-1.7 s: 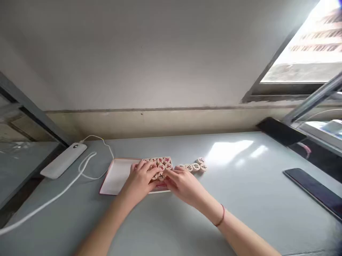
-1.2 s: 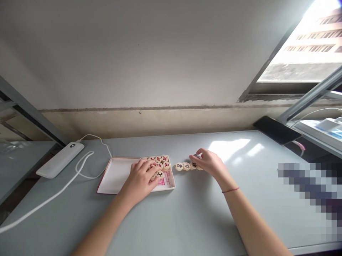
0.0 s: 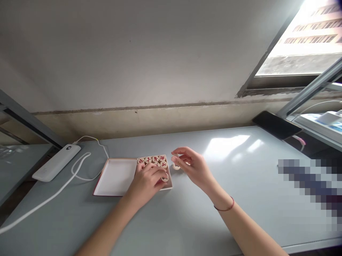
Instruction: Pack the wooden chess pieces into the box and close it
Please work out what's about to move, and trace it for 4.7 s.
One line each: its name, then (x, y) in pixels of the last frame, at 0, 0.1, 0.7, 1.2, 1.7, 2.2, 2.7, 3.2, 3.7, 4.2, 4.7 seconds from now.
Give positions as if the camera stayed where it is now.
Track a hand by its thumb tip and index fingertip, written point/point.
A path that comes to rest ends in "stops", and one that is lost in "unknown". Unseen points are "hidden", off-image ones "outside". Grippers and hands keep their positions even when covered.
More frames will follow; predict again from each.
round wooden chess piece: (175, 156) (174, 159) (165, 176) (164, 173) stops
round wooden chess piece: (176, 166) hidden hidden hidden hidden hidden (176, 166) (176, 166) (160, 170) (163, 172) (157, 176)
left hand: (163, 178)/(165, 181) (163, 177)/(164, 182) (152, 176)/(154, 179) (155, 193)/(157, 194) (153, 190)/(157, 194) (155, 185)/(154, 186) (150, 177)/(149, 182) (156, 190)/(158, 192) (157, 178)/(160, 165) (139, 188)/(144, 187) (142, 188)/(147, 190)
right hand: (173, 157)/(174, 156) (171, 161)/(171, 159) (166, 178)/(162, 179) (170, 177)/(164, 179) (169, 177)/(164, 179) (168, 176)/(165, 177) (173, 168)/(170, 166) (179, 168)/(173, 167) (161, 174)/(162, 167) (160, 176)/(160, 170) (159, 183)/(151, 178)

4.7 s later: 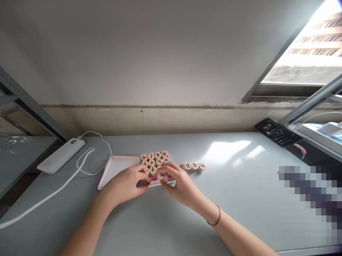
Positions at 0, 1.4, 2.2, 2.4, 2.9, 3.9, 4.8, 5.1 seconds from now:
round wooden chess piece: (162, 174) hidden hidden hidden hidden (146, 176) stops
round wooden chess piece: (187, 166) (186, 167) (164, 173) (164, 172) (162, 172) (153, 176) stops
left hand: (146, 185)/(150, 187) (150, 190)/(151, 185) (160, 179)/(161, 171) (159, 177)/(162, 171) (154, 179)/(156, 177) (149, 179)/(150, 176) (150, 179)/(148, 179) (153, 178)/(154, 175)
right hand: (164, 181)/(156, 175) (187, 170)/(178, 159) (160, 177)/(160, 173) (162, 176)/(162, 170) (173, 175)/(162, 174) (158, 179)/(156, 179) (169, 171)/(162, 169) (194, 164)/(191, 158)

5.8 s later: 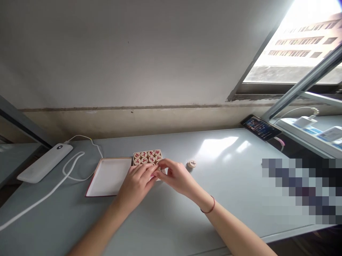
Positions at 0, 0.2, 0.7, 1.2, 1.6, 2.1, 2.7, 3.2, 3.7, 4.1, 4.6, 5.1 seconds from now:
round wooden chess piece: (159, 168) (159, 166) (163, 166) (162, 169) (154, 175) stops
round wooden chess piece: (191, 165) (191, 165) (191, 165) (191, 165) (191, 165) (183, 166) (170, 168) (172, 158) (168, 163) (164, 172) (161, 173) (160, 174)
left hand: (156, 176)/(160, 167) (154, 173)/(158, 168) (153, 176)/(155, 179) (151, 179)/(153, 174) (152, 178)/(151, 174) (151, 178)/(152, 172) (160, 181)/(162, 166) (159, 174)/(159, 176) (164, 175)/(163, 176) (159, 180)/(157, 175) (159, 179)/(153, 170) (130, 181)/(123, 185)
right hand: (156, 173)/(156, 172) (159, 168)/(159, 168) (163, 166)/(161, 164) (161, 174)/(155, 170) (156, 178)/(152, 175) (169, 166)/(164, 166) (169, 173)/(171, 174) (169, 161)/(168, 163) (167, 167)/(164, 163) (164, 177)/(161, 170) (163, 178)/(163, 173) (164, 169)/(165, 165)

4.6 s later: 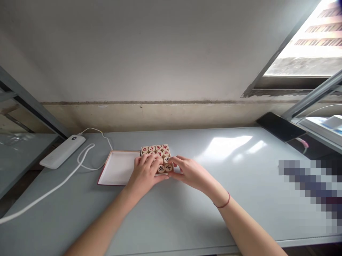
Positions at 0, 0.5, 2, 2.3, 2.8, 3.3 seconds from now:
chess box lid: (119, 168) (120, 167) (156, 159) (158, 153) (159, 154) (161, 154)
left hand: (167, 173)/(160, 165) (138, 173)/(131, 176) (142, 162)/(143, 159) (143, 156)/(146, 153) (145, 156)/(147, 154) (138, 151)/(138, 155)
right hand: (170, 172)/(170, 168) (172, 163)/(172, 160) (172, 168)/(167, 160) (173, 161)/(168, 153) (173, 160)/(169, 153) (182, 149)/(183, 153)

